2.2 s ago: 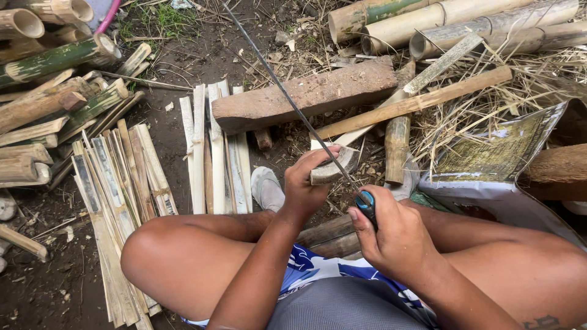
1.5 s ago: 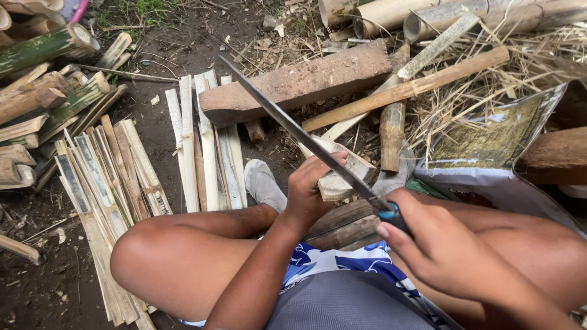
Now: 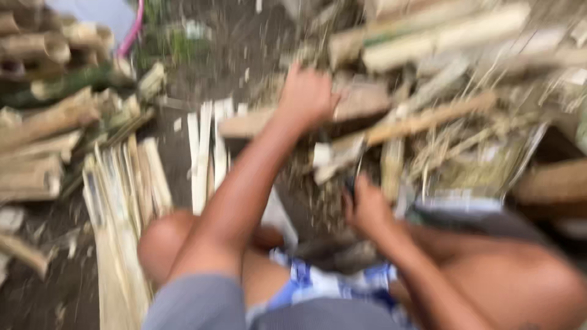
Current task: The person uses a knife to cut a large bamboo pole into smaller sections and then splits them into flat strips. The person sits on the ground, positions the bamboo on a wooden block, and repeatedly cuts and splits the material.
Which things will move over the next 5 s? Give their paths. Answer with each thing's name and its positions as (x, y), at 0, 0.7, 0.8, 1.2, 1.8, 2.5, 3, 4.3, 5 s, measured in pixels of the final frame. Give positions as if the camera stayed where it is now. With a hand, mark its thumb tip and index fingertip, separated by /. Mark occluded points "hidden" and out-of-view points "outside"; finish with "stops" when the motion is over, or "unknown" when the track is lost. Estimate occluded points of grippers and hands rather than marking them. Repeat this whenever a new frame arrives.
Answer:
long knife with blue-black handle: (356, 172) (313, 180) (319, 181) (359, 171) (426, 138) (445, 124) (438, 117) (328, 176) (319, 179)
wide split bamboo piece: hidden (311, 164) (314, 151) (327, 138) (377, 103) (403, 135) (397, 133) (214, 169) (201, 160)
thin split bamboo strip: hidden hidden hidden (372, 123) (372, 123) (372, 123) (448, 58) hidden hidden
tan bamboo strip: (422, 121) (422, 121) (422, 121) (422, 121) (422, 121) (422, 121) (405, 95) (209, 140) hidden
pale bamboo strip: (408, 105) (408, 105) (408, 105) (408, 105) (408, 105) (408, 105) (409, 100) (201, 159) hidden
short thick bamboo log: (393, 156) (393, 156) (393, 156) (393, 156) (393, 156) (393, 156) (393, 156) (393, 156) (394, 110)
left hand: (348, 90)/(325, 80) (283, 133)/(284, 128) (300, 138)/(301, 123) (340, 131)/(334, 124) (347, 170)/(338, 160) (356, 160)/(350, 137) (353, 160)/(348, 144) (234, 201)/(215, 198) (317, 137)/(314, 115)
right hand: (344, 178)/(358, 173) (326, 202)/(337, 198) (328, 197)/(337, 193) (361, 192)/(367, 188) (424, 171)/(436, 181) (433, 156)/(436, 164) (428, 151)/(432, 155) (338, 190)/(347, 181) (402, 147)/(411, 126)

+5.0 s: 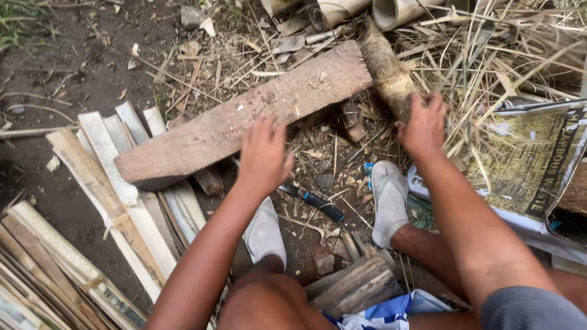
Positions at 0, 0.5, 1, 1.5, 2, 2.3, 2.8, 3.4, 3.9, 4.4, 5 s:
long knife with blue-black handle: (293, 191) (293, 191) (293, 191) (293, 191) (293, 191) (293, 191) (293, 191) (293, 191) (293, 191) (299, 196) (352, 200)
wide split bamboo piece: (115, 213) (115, 213) (115, 213) (115, 213) (115, 213) (115, 213) (115, 213) (115, 213) (115, 213) (115, 213) (146, 218)
tan bamboo strip: hidden hidden (139, 148) (139, 148) (139, 148) (139, 148) (139, 148) (139, 148) (139, 148) (139, 148) (132, 215)
reddish wooden block: (248, 116) (249, 126) (250, 126) (260, 125) (263, 122) (260, 122) (259, 127) (270, 145) (269, 146) (272, 158) (273, 150)
short thick bamboo log: (393, 82) (389, 99) (378, 99) stops
short brown support stick: (351, 119) (351, 119) (346, 120) (347, 120) (356, 125) (357, 129) (356, 131) (359, 135) (356, 140) (357, 148) (357, 148)
left hand: (291, 152)/(281, 119) (297, 133)/(284, 77) (297, 141)/(289, 84) (293, 140)/(286, 80) (294, 142)/(287, 82) (295, 145)/(288, 86) (297, 143)/(293, 87) (273, 176)/(257, 119) (275, 175)/(259, 126) (287, 184)/(257, 136) (161, 274)/(152, 274)
right hand: (401, 129)/(413, 98) (368, 129)/(379, 116) (343, 136)/(357, 136) (337, 133)/(351, 124) (334, 149)/(362, 137) (353, 156)/(367, 142) (346, 148)/(366, 133) (356, 143)/(365, 134) (355, 149)/(365, 142) (320, 202)/(316, 189) (360, 210)/(356, 191)

